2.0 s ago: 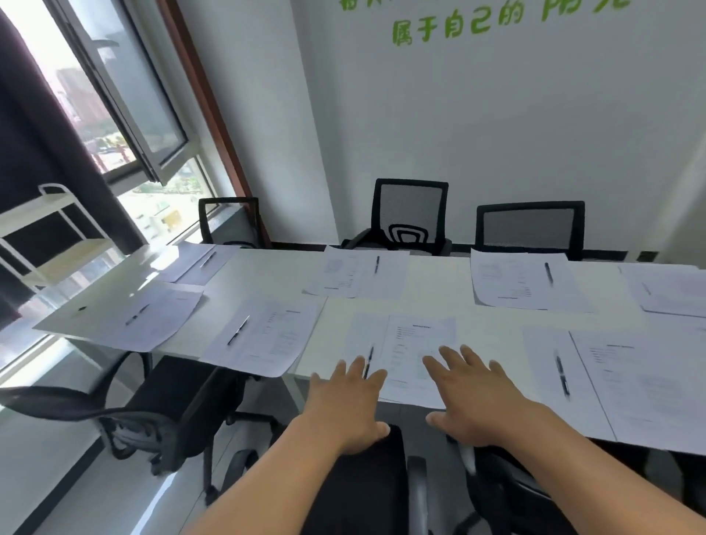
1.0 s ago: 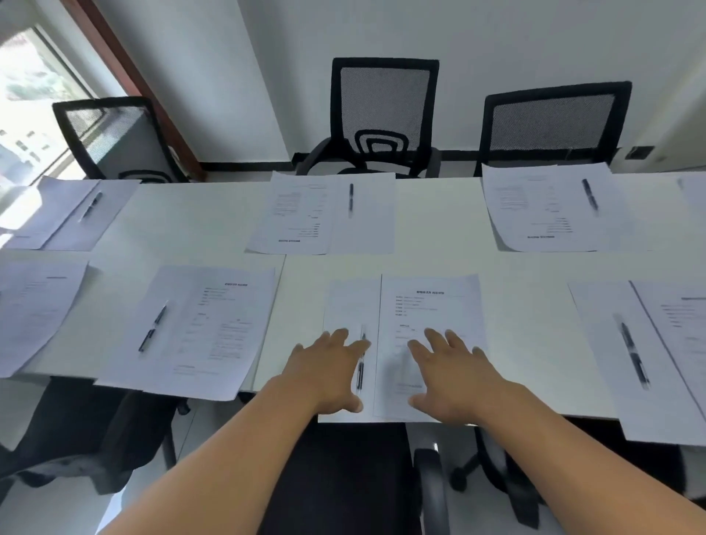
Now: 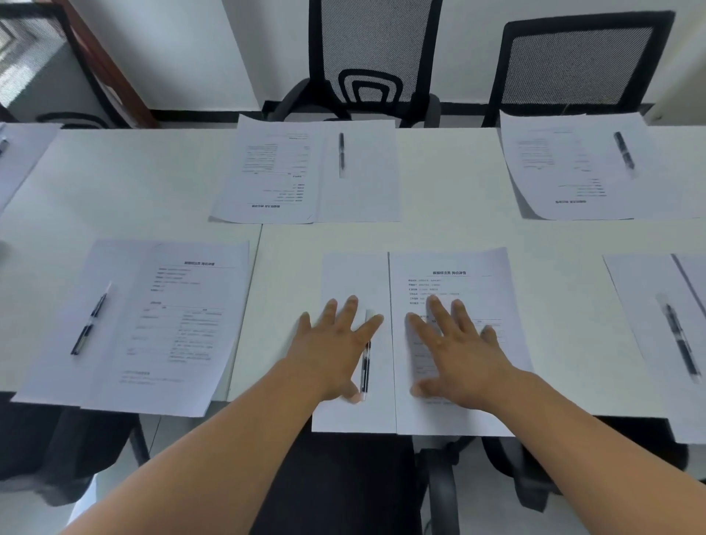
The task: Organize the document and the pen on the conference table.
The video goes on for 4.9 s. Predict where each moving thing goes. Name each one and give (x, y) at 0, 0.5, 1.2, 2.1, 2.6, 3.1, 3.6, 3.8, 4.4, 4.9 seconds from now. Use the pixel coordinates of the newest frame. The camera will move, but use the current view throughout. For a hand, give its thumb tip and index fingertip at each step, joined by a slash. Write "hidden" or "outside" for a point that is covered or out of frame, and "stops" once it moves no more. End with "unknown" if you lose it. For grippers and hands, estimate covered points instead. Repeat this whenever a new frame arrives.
printed document: (458, 336) (466, 336) (465, 334) (469, 306) stops
left hand: (356, 391)/(377, 307) (353, 389)/(380, 306) (348, 389)/(376, 303) outside/(294, 372) outside unknown
right hand: (413, 387)/(412, 312) (424, 387)/(420, 311) (421, 388)/(423, 308) (444, 515)/(435, 358) outside unknown

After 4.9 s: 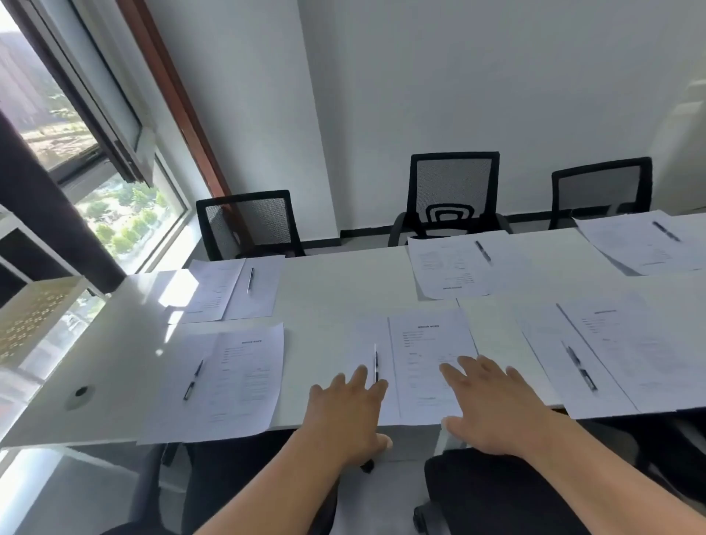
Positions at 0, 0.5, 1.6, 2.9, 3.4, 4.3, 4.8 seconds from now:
left hand: (386, 437)/(382, 378) (371, 400)/(382, 351) (372, 400)/(386, 352) (374, 390)/(385, 341) (344, 339)/(342, 288) (215, 349)/(209, 299) (168, 382)/(182, 335)
right hand: (445, 412)/(443, 359) (420, 382)/(420, 348) (421, 392)/(413, 346) (421, 383)/(415, 336) (375, 324)/(371, 282) (253, 319)/(251, 277) (207, 354)/(222, 315)

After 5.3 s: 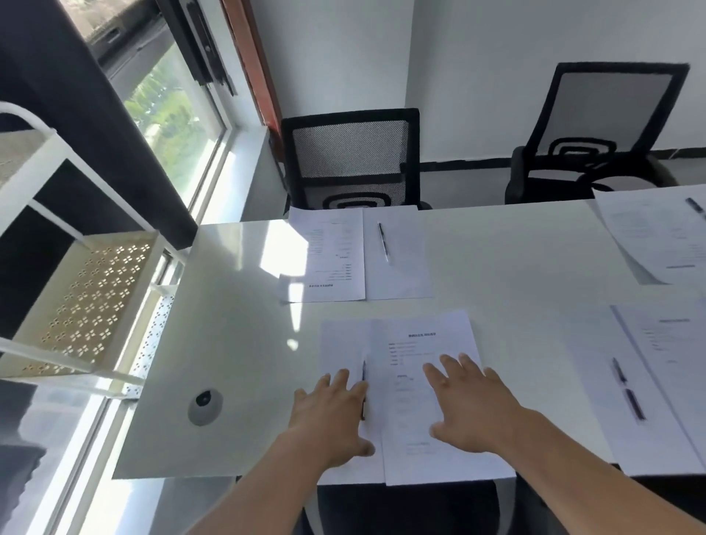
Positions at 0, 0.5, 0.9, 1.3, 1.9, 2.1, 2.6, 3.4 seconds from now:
black and clear pen: (363, 389) (363, 389) (363, 389) (363, 389) (363, 386) (361, 386) (353, 382) (349, 383)
left hand: (370, 448)/(361, 384) (357, 447)/(370, 364) (357, 449)/(370, 367) (358, 445)/(370, 369) (358, 444)/(370, 368) (360, 435)/(370, 368) (355, 428)/(367, 369) (360, 434)/(365, 368)
right hand: (433, 422)/(428, 358) (422, 434)/(417, 366) (412, 443)/(413, 368) (413, 442)/(415, 367) (421, 443)/(421, 367) stops

